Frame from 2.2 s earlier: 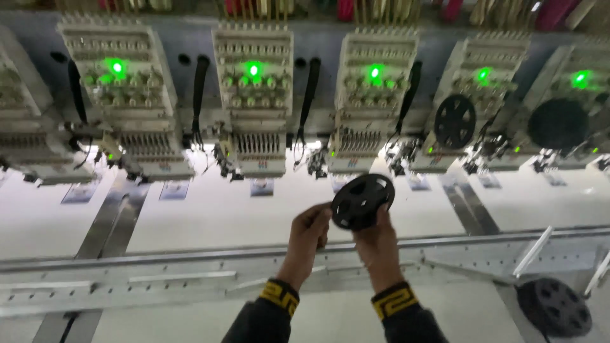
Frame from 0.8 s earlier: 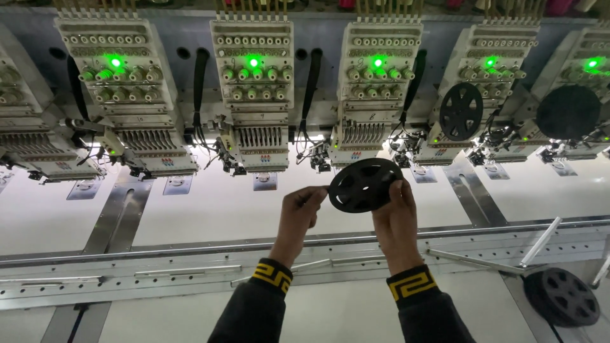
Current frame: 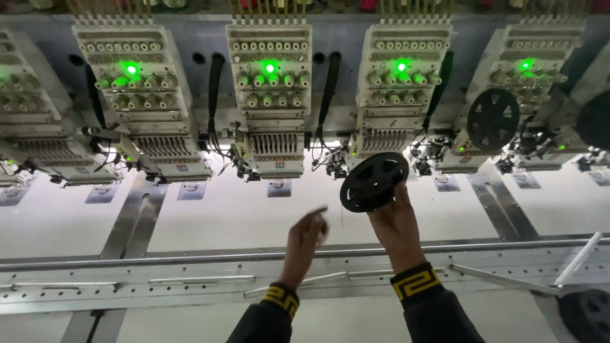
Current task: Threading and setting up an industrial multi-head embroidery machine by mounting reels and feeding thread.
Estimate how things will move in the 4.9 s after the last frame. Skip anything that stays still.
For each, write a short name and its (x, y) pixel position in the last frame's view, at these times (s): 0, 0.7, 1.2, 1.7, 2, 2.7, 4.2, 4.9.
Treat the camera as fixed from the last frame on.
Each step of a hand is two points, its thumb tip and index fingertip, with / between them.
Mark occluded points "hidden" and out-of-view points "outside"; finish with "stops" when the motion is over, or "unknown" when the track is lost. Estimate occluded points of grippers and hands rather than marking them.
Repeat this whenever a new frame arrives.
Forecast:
black plastic sequin reel: (375, 182) (321, 164) (325, 149) (333, 135) (345, 130) (362, 129) stops
thin sequin strip: (342, 215) (322, 197) hidden hidden hidden hidden (357, 170) (347, 179)
left hand: (319, 219)/(328, 209) (316, 162)/(319, 163) (318, 147)/(323, 149) (329, 138)/(332, 142) (340, 132)/(340, 132) (367, 147)/(355, 121) (339, 187)/(336, 176) (342, 192)/(336, 188)
right hand: (400, 181)/(386, 166) (361, 143)/(360, 133) (353, 128)/(353, 127) (346, 127)/(348, 124) (348, 127)/(353, 126) (372, 141)/(368, 128) (349, 173)/(349, 167) (340, 184)/(340, 184)

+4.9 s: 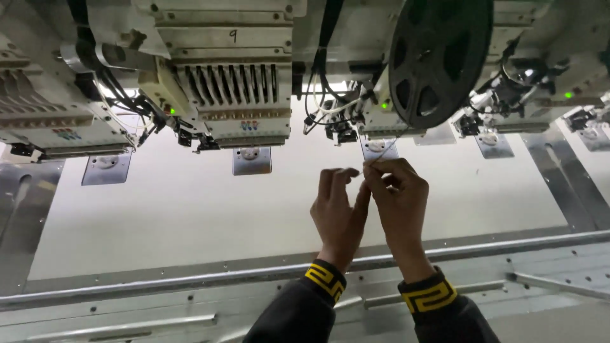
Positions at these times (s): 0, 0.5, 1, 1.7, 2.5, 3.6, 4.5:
thin sequin strip: (381, 155) (361, 153) (348, 147) (348, 143) (335, 140) (337, 131) (339, 129)
left hand: (368, 179)/(357, 170) (349, 166)/(345, 161) (337, 152)/(339, 150) (331, 143)/(332, 149) (311, 140)/(315, 143) (319, 136)/(322, 141) (323, 135)/(324, 139)
right hand: (366, 164)/(366, 164) (353, 158)/(353, 156) (342, 153)/(341, 148) (330, 149)/(329, 152) (337, 145)/(336, 146) (339, 161)/(330, 144) (338, 162)/(328, 146)

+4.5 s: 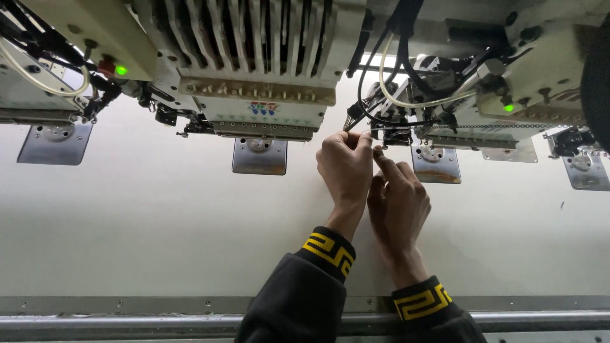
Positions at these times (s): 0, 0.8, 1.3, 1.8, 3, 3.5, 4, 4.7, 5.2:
left hand: (367, 137)/(368, 142) (361, 135)/(365, 142) (363, 135)/(365, 142) (365, 134)/(369, 142) (371, 137)/(374, 143) (369, 136)/(373, 143) (375, 136)/(379, 140) stops
right hand: (383, 178)/(372, 153) (385, 177)/(373, 151) (384, 177)/(374, 150) (384, 178)/(373, 150) (387, 180)/(374, 152) (384, 180)/(373, 152) (381, 178)/(373, 153) (391, 174)/(385, 147) (391, 173)/(385, 147)

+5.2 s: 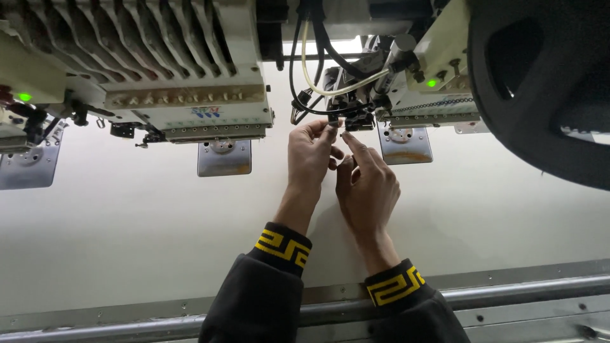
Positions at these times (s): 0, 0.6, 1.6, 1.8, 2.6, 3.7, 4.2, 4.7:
left hand: (336, 123)/(344, 124) (335, 127)/(346, 122) (325, 150)/(332, 127) (327, 151)/(336, 126) (332, 151)/(343, 130) stops
right hand: (351, 159)/(343, 133) (351, 160)/(343, 133) (353, 165)/(339, 135) (350, 166)/(336, 137) (347, 169)/(337, 142) (350, 161)/(352, 124) (345, 156)/(344, 126) (355, 160)/(354, 132)

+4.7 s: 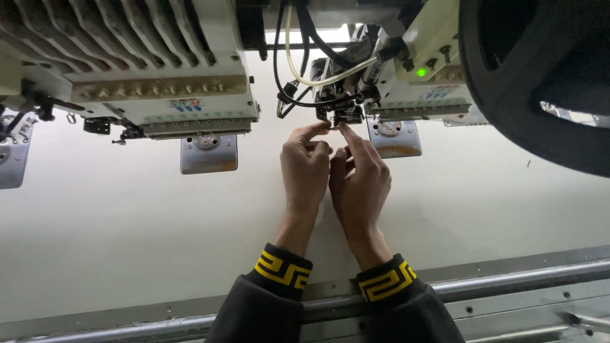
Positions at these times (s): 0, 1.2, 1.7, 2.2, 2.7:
thin sequin strip: (348, 110) (363, 111) (365, 112) (368, 118) (371, 122)
right hand: (344, 153)/(342, 124) (361, 150)/(361, 120) (359, 151)/(363, 138) (355, 151)/(352, 136) (355, 152)/(350, 138)

